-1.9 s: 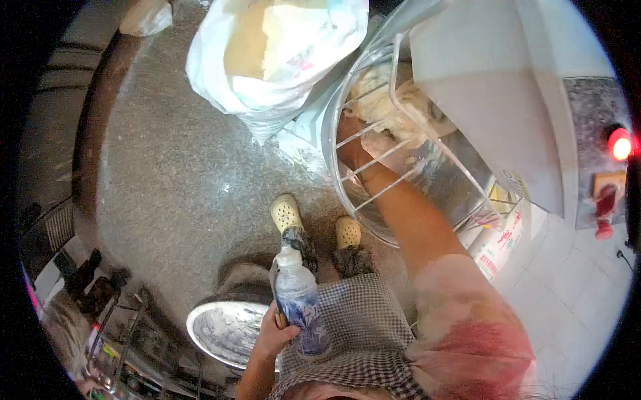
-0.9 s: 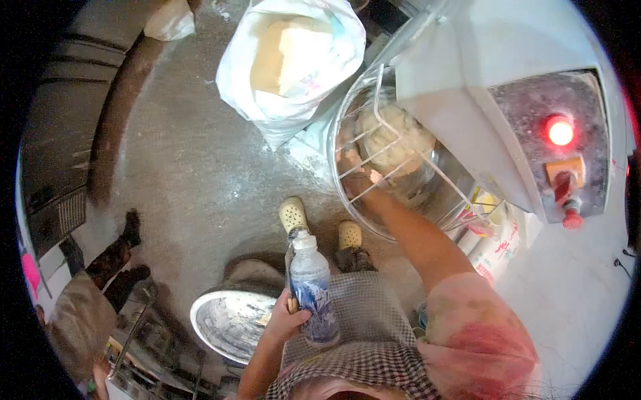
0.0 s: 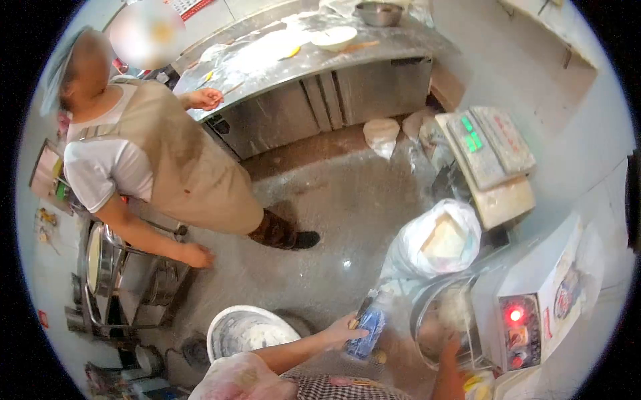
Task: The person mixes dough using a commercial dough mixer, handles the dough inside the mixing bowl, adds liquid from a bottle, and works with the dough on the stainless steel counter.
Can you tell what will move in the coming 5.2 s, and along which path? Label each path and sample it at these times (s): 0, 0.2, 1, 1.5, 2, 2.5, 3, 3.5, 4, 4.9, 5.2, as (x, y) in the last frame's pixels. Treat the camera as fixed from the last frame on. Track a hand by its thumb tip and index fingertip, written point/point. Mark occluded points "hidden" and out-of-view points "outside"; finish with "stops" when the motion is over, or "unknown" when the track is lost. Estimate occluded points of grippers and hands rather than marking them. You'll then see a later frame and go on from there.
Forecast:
clear plastic bottle with blue label: (369, 325) (349, 325) (405, 375) (246, 260) (229, 204) (312, 65) (282, 57) (326, 58) hidden hidden hidden
metal scraper with wooden handle: (360, 314) (354, 301) (402, 325) (456, 307) (399, 304) (394, 311) (389, 317) (426, 352) (440, 342) (426, 342) (422, 342)
left hand: (370, 332)/(367, 320) (360, 324)/(359, 313) (388, 334)/(386, 316) (293, 276)/(283, 257) (248, 232)/(243, 217) (330, 106)/(316, 90) (285, 57)/(276, 58) (388, 125)/(385, 127) (545, 311)/(552, 315) (542, 306)/(550, 311) (542, 306)/(550, 310)
right hand: (448, 333)/(453, 328) (444, 340)/(451, 331) (423, 318)/(419, 323) (491, 304)/(491, 283) (420, 286)/(414, 278) (394, 317)/(386, 319) (381, 312)/(375, 317) (417, 350)/(423, 355) (436, 337)/(432, 341) (447, 342)/(444, 342) (427, 331)/(423, 330)

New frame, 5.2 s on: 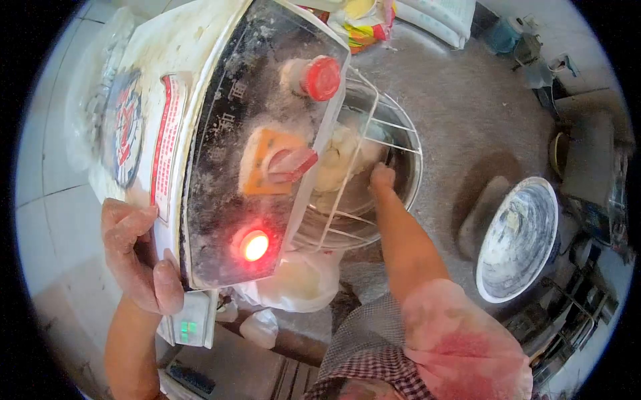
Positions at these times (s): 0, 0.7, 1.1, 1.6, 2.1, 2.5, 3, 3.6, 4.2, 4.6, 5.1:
metal scraper with wooden handle: (386, 162) (378, 151) (374, 146) (371, 140) (374, 142) (371, 140) hidden hidden hidden hidden hidden
left hand: (169, 264)/(144, 211) (180, 269)/(147, 205) (178, 271)/(148, 203) (177, 269)/(148, 198) (178, 272)/(148, 199) (176, 274)/(146, 200) (180, 270)/(150, 195) (176, 271)/(149, 198) (169, 273)/(146, 203) (168, 276)/(145, 204) (174, 279)/(142, 201)
right hand: (371, 173)/(375, 175) (374, 154)/(379, 153) (371, 146)/(374, 149) (368, 139)/(370, 141) (369, 151)/(370, 152) (366, 145)/(368, 146) (361, 137)/(365, 138) (357, 140)/(361, 137) (369, 157)/(374, 154) (374, 154)/(379, 152) (367, 149)/(371, 150)

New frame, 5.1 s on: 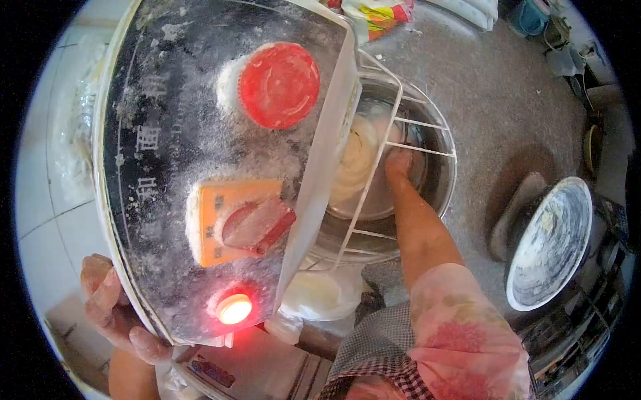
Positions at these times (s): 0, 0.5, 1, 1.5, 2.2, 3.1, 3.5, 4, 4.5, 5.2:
metal scraper with wooden handle: hidden (407, 154) (405, 163) (402, 156) (408, 158) (386, 163) (378, 128) (386, 132) (396, 144) (425, 228)
left hand: (147, 345)/(105, 267) (145, 339)/(113, 266) (143, 336)/(117, 263) (144, 332)/(116, 261) (141, 332)/(118, 264) (141, 333)/(117, 258) (141, 339)/(114, 263) (142, 334)/(117, 259) (138, 329)/(117, 262) (156, 312)/(133, 296)
right hand: (395, 146)/(399, 146) (401, 166)/(410, 148) (403, 175)/(411, 161) (401, 167)/(410, 158) (409, 178)/(412, 173) (387, 176)/(394, 171) (389, 158)/(391, 156) (387, 147)/(390, 144) (402, 161)/(400, 158) (432, 256)/(429, 232)

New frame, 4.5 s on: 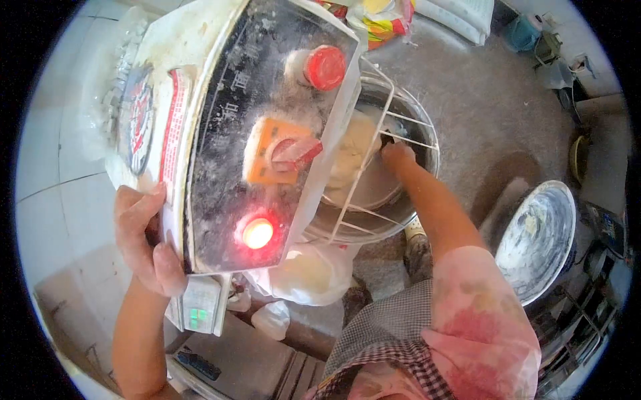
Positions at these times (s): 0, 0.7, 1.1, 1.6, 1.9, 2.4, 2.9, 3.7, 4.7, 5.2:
metal scraper with wooden handle: (387, 142) (410, 202) (347, 342) outside outside outside stops
white shallow bowl: hidden hidden outside outside outside outside outside (191, 392) stops
translucent plastic bag with dough residue: hidden hidden (178, 396) (178, 396) (178, 396) (178, 396) (178, 396) (178, 396) outside outside
left hand: (165, 250)/(157, 189) (172, 256)/(151, 239) (344, 357)/(349, 336) outside outside outside outside outside outside outside
right hand: (392, 157)/(390, 155) (417, 227)/(415, 209) (354, 356)/(346, 337) outside outside (241, 365)/(242, 361) outside (164, 381)/(161, 377) unknown

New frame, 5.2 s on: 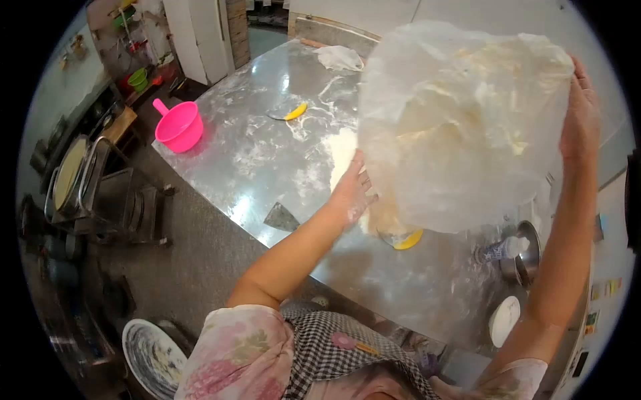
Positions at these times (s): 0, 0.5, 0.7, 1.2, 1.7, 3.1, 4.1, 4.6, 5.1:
translucent plastic bag with dough residue: (463, 128) (332, 191) (302, 171) (242, 130) (197, 111) (209, 112) (260, 162) (270, 162) (287, 144)
dough scraper with yellow grip: (290, 111) (290, 111) (290, 111) (290, 111) (290, 111) (294, 137) (329, 203) stops
left hand: (360, 152)/(371, 158) (264, 151)/(284, 155) (239, 126)/(267, 134) (225, 111)/(236, 114) (187, 112)/(194, 114) (212, 88)/(216, 92) (248, 127)/(259, 126) (258, 138)/(266, 141) (247, 111)/(253, 116)
right hand: (562, 72)/(552, 56) (447, 138)/(439, 124) (380, 90)/(375, 81) (295, 113)/(318, 103) (232, 189)/(241, 172) (291, 134)/(293, 138) (325, 208)/(325, 204) (267, 171)/(279, 153) (266, 170)/(274, 166)

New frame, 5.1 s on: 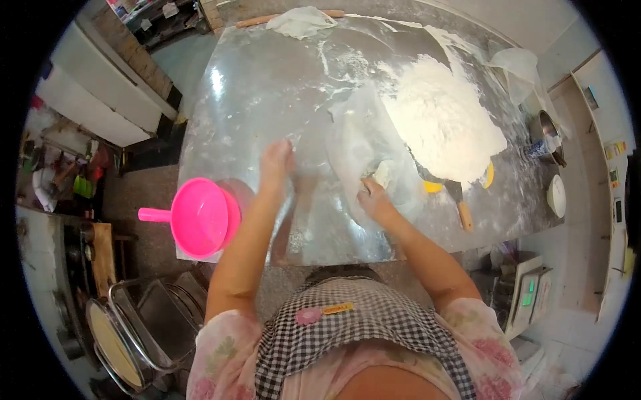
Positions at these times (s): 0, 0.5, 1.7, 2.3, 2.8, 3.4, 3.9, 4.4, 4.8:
translucent plastic bag with dough residue: (369, 155) (363, 150) (354, 178) (350, 175) (379, 211) stops
left hand: (292, 145)/(300, 146) (339, 202)/(338, 205) (350, 206)/(359, 187) (349, 171)/(344, 161) (466, 190)/(467, 178) (483, 305)/(487, 300) (490, 306)/(490, 301) (461, 353)/(459, 344) (456, 374)/(453, 366)
right hand: (357, 194)/(357, 182) (355, 176)/(355, 166) (431, 162)/(435, 154) (392, 197)/(391, 187) (420, 338)/(426, 333) (433, 385)/(431, 383) (450, 397)/(446, 397) (448, 398)/(452, 395) outside

